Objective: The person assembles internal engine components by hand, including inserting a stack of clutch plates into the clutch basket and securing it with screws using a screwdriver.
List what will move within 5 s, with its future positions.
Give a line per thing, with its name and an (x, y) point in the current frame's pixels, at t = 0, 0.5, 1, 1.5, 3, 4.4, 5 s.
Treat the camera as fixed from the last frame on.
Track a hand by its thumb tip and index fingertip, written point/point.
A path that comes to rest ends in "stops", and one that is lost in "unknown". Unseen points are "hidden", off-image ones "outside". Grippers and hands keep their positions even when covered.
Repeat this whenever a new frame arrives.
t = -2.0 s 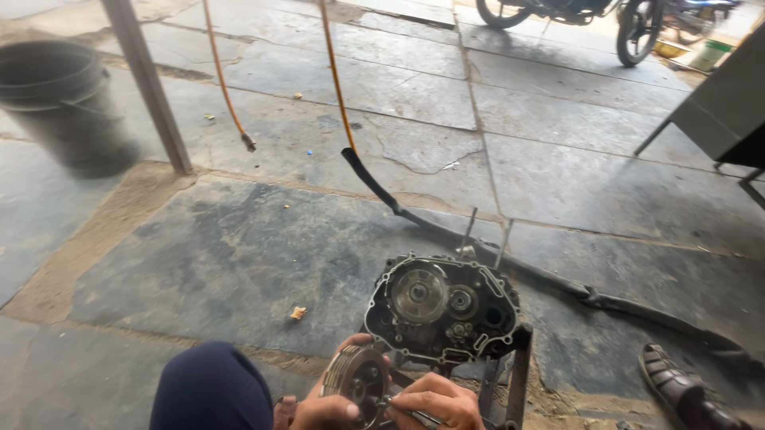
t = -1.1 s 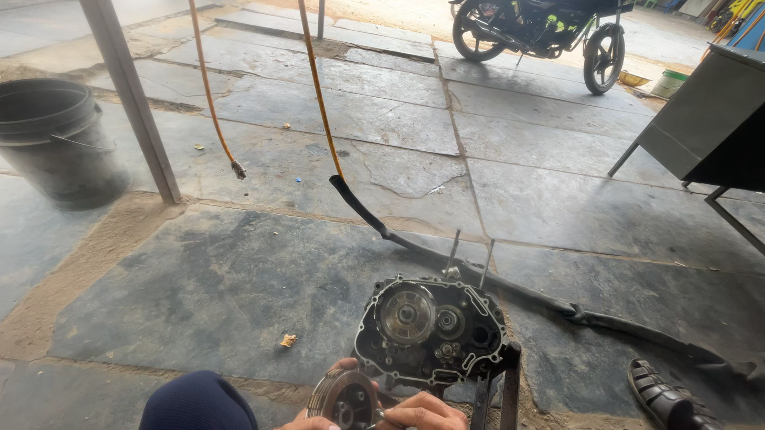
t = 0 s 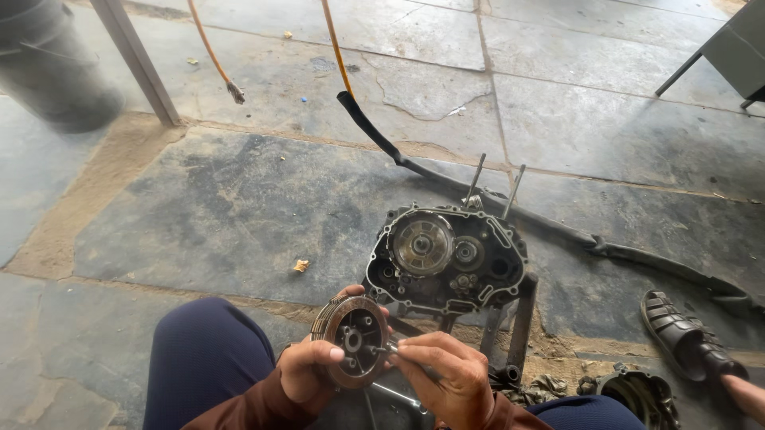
round clutch plate stack with hub: (351, 342) (355, 341) (355, 337) (352, 331) (291, 286) (332, 317) (350, 334)
long steel bolt: (381, 349) (382, 348) (380, 349) (378, 344) (327, 286) (366, 329) hidden
long steel bolt: hidden hidden hidden hidden hidden (385, 322) (363, 341)
left hand: (332, 347)/(363, 287) (336, 347)/(366, 288) (347, 359)/(369, 288) (342, 355)/(364, 282) (283, 299)/(297, 246) (329, 344)/(345, 270) (345, 365)/(366, 290)
right hand: (394, 360)/(398, 351) (389, 365)/(397, 353) (388, 365)/(396, 353) (393, 356)/(389, 342) (387, 322)/(392, 319) (393, 340)/(391, 320) (373, 356)/(374, 338)

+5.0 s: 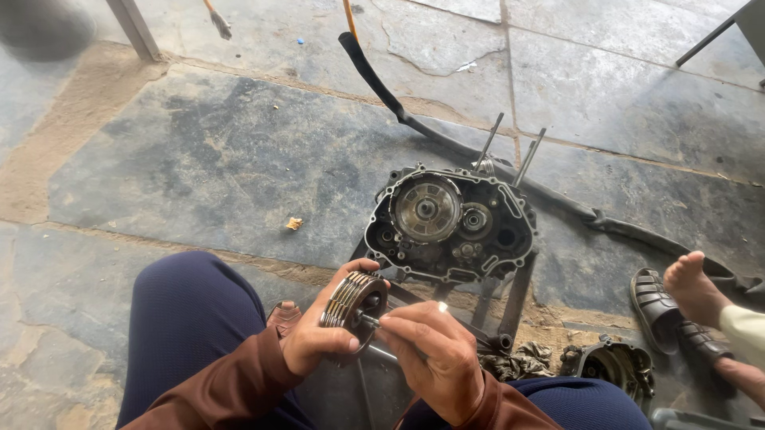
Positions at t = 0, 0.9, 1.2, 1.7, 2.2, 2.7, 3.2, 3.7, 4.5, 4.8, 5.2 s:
round clutch plate stack with hub: (355, 309) (353, 311) (351, 312) (353, 311) (355, 312) (357, 310) (355, 309) (352, 305) (396, 299) (397, 282) (419, 206)
long steel bolt: hidden hidden hidden hidden hidden hidden (379, 332) (372, 317) hidden hidden hidden
long steel bolt: (371, 320) (363, 323) (366, 322) (370, 322) (369, 322) (372, 325) (376, 324) (359, 297) (374, 284) (378, 274) (404, 209)
left hand: (349, 342)/(373, 264) (346, 344)/(371, 263) (344, 343)/(370, 262) (345, 343)/(372, 264) (349, 346)/(375, 266) (351, 348)/(377, 267) (349, 341)/(375, 264) (332, 313)/(371, 254) (385, 296)/(383, 266) (384, 282)/(382, 277) (413, 214)/(406, 211)
right hand: (379, 336)/(383, 318) (370, 346)/(373, 331) (372, 343)/(376, 325) (373, 337)/(386, 321) (376, 324)/(398, 339) (367, 332)/(399, 349) (369, 342)/(397, 333) (378, 332)/(390, 320) (396, 301)/(411, 296) (410, 275)/(423, 271) (430, 194)/(441, 189)

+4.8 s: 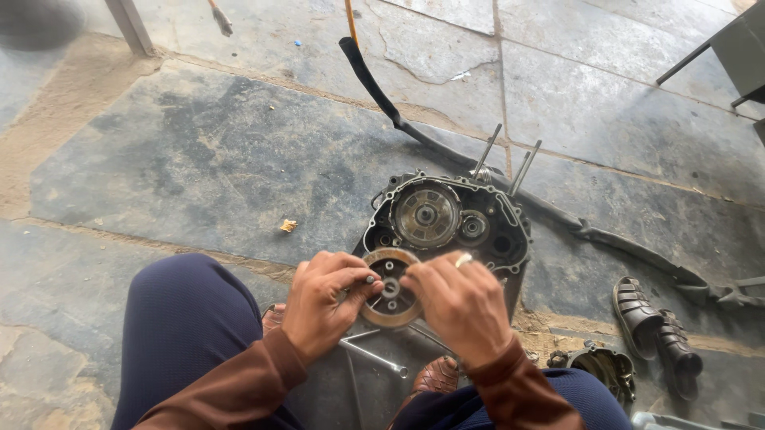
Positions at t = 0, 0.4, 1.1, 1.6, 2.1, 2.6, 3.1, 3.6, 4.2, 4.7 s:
round clutch plate stack with hub: (390, 288) (414, 212) stops
long steel bolt: (371, 279) (399, 215) (399, 213) (396, 213) (397, 212) (399, 218) (396, 222) (398, 226) (396, 223) (391, 213)
left hand: (377, 287)/(374, 282) (408, 220)/(401, 216) (408, 217)/(402, 213) (402, 218)/(399, 209) (405, 217)/(399, 209) (407, 220)/(397, 212) (404, 224)/(396, 217) (405, 227)/(397, 222) (404, 227)/(396, 218) (400, 217)/(396, 211)
right hand: (403, 281)/(415, 277) (424, 201)/(436, 196) (426, 206)/(437, 201) (424, 211)/(433, 206) (426, 208)/(436, 203) (425, 205)/(438, 200) (423, 207)/(434, 201) (422, 204)/(434, 199) (423, 203)/(433, 198) (420, 212)/(432, 202)

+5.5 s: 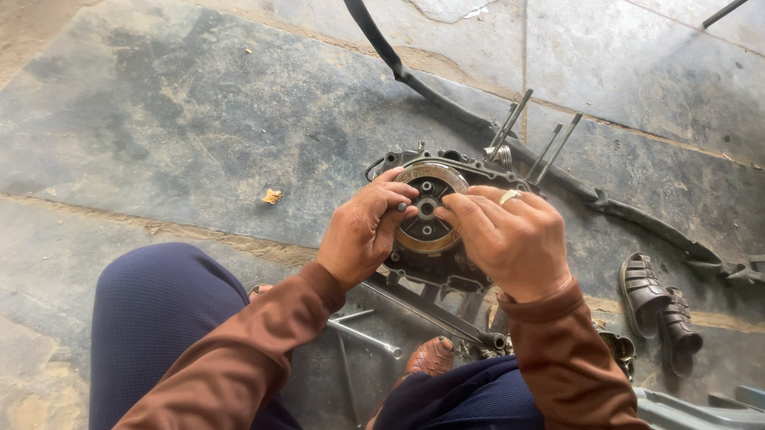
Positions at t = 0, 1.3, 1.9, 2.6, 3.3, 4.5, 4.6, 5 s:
right hand: (439, 210)/(454, 199) (441, 213)/(455, 208) (435, 225)/(448, 214) (446, 243)/(447, 220) (439, 223)/(443, 215) (438, 218)/(440, 206) (436, 218)/(438, 206) (437, 213)/(446, 200)

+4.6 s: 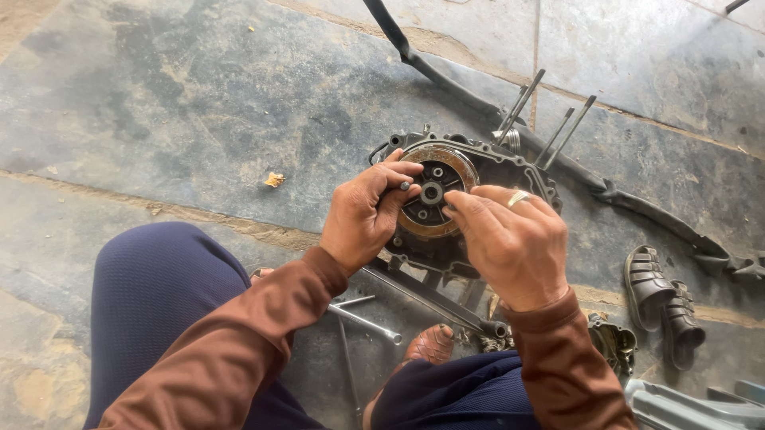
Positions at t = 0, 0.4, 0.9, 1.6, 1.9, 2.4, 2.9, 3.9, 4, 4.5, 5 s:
round clutch plate stack with hub: (433, 192) (433, 191) (434, 191) (434, 195) (434, 197) (437, 201) stops
long steel bolt: hidden (455, 200) (454, 201) (451, 209) (453, 208) (459, 205) (457, 212) (452, 226) (451, 228) (451, 218) (447, 215)
left hand: (411, 190)/(411, 186) (414, 189)/(407, 182) (416, 188)/(411, 181) (418, 183)/(416, 176) (413, 192)/(409, 186) (420, 200)/(413, 191) (419, 196)/(416, 186) (430, 193)/(420, 183) (429, 195)/(420, 185) (420, 193)/(412, 189) (417, 194)/(409, 189)
right hand: (448, 206)/(450, 194) (449, 202)/(459, 188) (449, 206)/(461, 189) (447, 213)/(460, 199) (452, 208)/(461, 198) (455, 205)/(463, 199) (452, 212)/(462, 209) (449, 226)/(458, 219) (448, 225)/(457, 218) (451, 220)/(456, 213) (482, 249)/(486, 242)

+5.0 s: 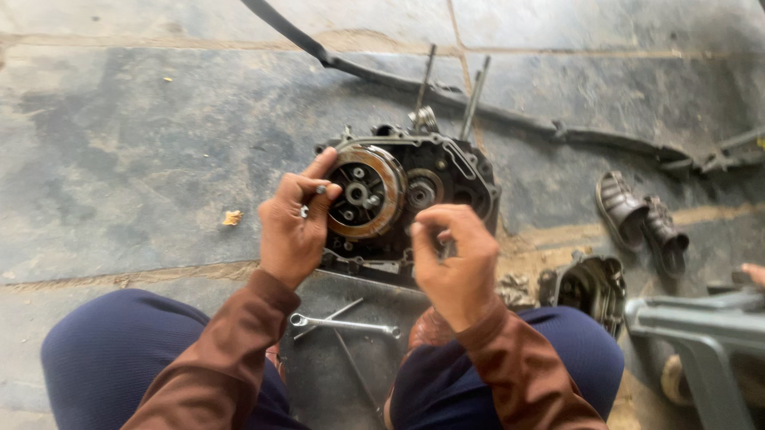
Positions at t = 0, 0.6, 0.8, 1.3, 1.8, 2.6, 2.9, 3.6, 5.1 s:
left hand: (335, 189)/(327, 187) (337, 177)/(323, 181) (330, 177)/(317, 180) (329, 178)/(314, 176) (329, 181)/(314, 178) (330, 182)/(318, 182) (330, 182)/(317, 181) (333, 190)/(320, 188) (332, 190)/(321, 186)
right hand: (412, 221)/(413, 213) (381, 236)/(400, 222) (386, 231)/(401, 211) (388, 227)/(401, 206) (390, 227)/(394, 213) (400, 221)/(402, 209) (400, 223)/(405, 209) (403, 212)/(411, 201) (407, 196)/(412, 167)

